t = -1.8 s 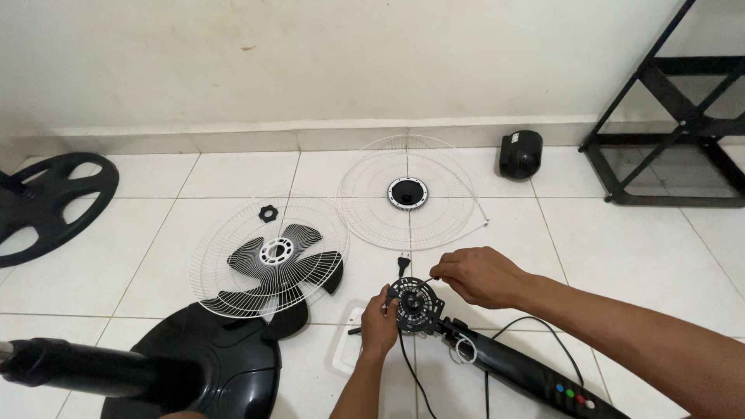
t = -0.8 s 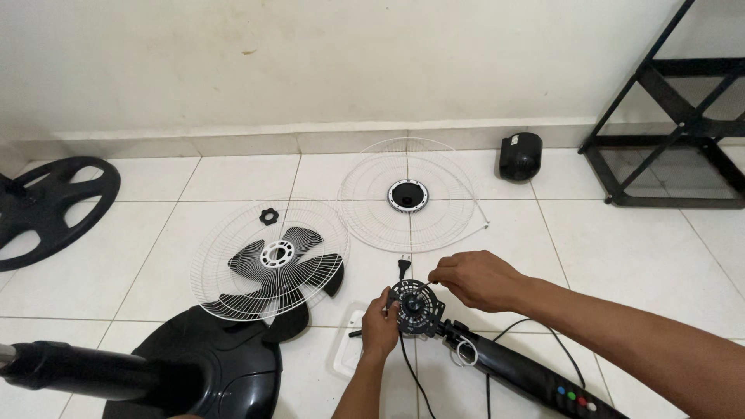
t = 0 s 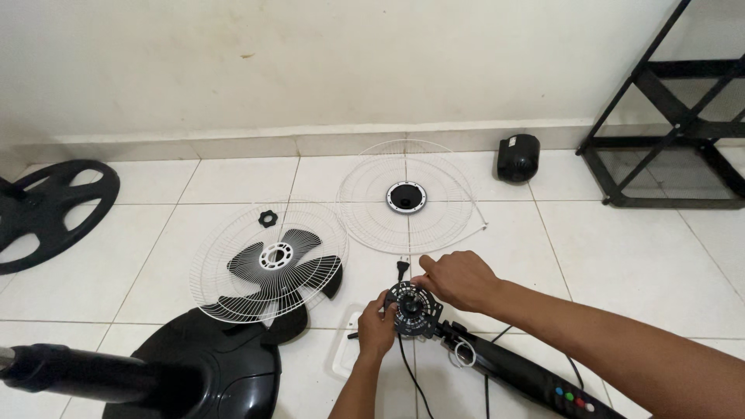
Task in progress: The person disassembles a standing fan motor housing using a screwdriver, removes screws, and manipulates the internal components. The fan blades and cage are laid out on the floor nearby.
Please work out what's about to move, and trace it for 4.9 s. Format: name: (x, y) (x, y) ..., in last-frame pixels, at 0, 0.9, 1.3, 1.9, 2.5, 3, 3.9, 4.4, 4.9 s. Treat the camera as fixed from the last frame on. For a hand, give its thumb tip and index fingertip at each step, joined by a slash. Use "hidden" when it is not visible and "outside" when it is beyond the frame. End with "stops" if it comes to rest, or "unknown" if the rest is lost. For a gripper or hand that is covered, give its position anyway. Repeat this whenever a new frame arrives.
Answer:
left hand: (394, 306)/(388, 292) (394, 307)/(387, 292) (394, 306)/(388, 291) (394, 306)/(388, 291) (393, 308)/(385, 293) (393, 307)/(385, 293) (393, 307)/(386, 302) (393, 305)/(387, 308) (393, 307)/(386, 310)
right hand: (416, 283)/(435, 271) (414, 279)/(434, 266) (417, 281)/(435, 270) (407, 282)/(421, 268) (409, 283)/(423, 271) (413, 287)/(431, 279) (405, 292)/(426, 289) (415, 295)/(430, 285) (416, 290)/(430, 282)

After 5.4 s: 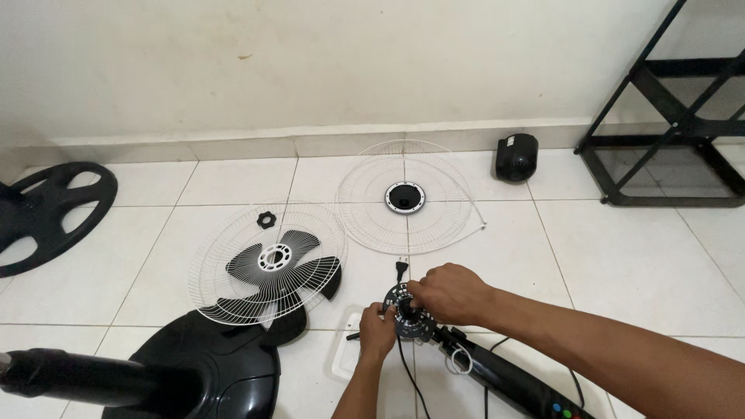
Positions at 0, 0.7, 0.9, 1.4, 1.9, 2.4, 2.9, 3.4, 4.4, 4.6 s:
black fan column with motor head: (467, 353) (469, 354) (468, 355) (464, 311) (503, 205) (511, 208) (523, 233) (534, 216) (537, 221) (535, 224)
orange-handled screwdriver: hidden (497, 251) (490, 301) (509, 308) (593, 338) stops
left hand: (393, 306)/(387, 311) (393, 304)/(388, 310) (387, 307)/(386, 314) (384, 247)/(386, 249) (381, 138)/(358, 135) (414, 200)/(392, 180) (473, 287)/(434, 161) (451, 288)/(451, 190) (447, 279)/(415, 172) (446, 276)/(402, 164)
right hand: (420, 305)/(425, 294) (504, 251)/(510, 260) (500, 308)/(503, 317) (446, 326)/(457, 317) (485, 231)/(493, 200) (507, 234)/(504, 181) (482, 254)/(481, 222) (513, 209)/(526, 175) (522, 222)/(531, 180) (529, 228)/(528, 184)

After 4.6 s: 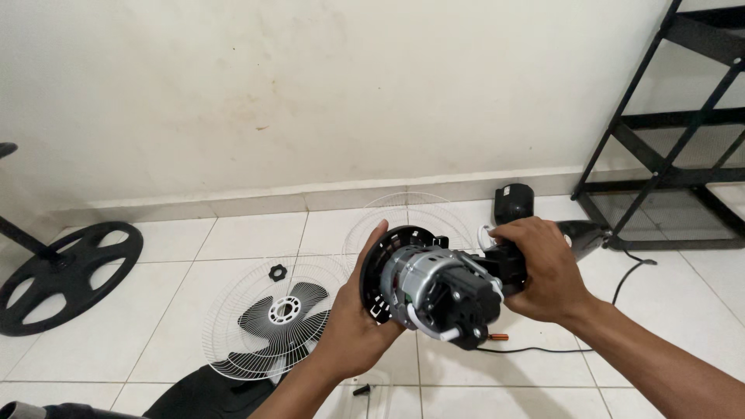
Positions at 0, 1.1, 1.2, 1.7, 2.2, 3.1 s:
black fan column with motor head: (501, 270) (501, 311) (496, 316) (484, 319) (485, 319) (490, 314)
left hand: (424, 317)/(383, 223) (387, 282)/(382, 304) (389, 272)/(377, 287) (377, 279)/(374, 305) (379, 291)/(382, 310) (385, 301)/(386, 305)
right hand: (504, 274)/(495, 235) (509, 314)/(485, 296) (504, 318)/(485, 312) (483, 359)/(472, 307) (470, 352)/(475, 309) (471, 335)/(478, 307)

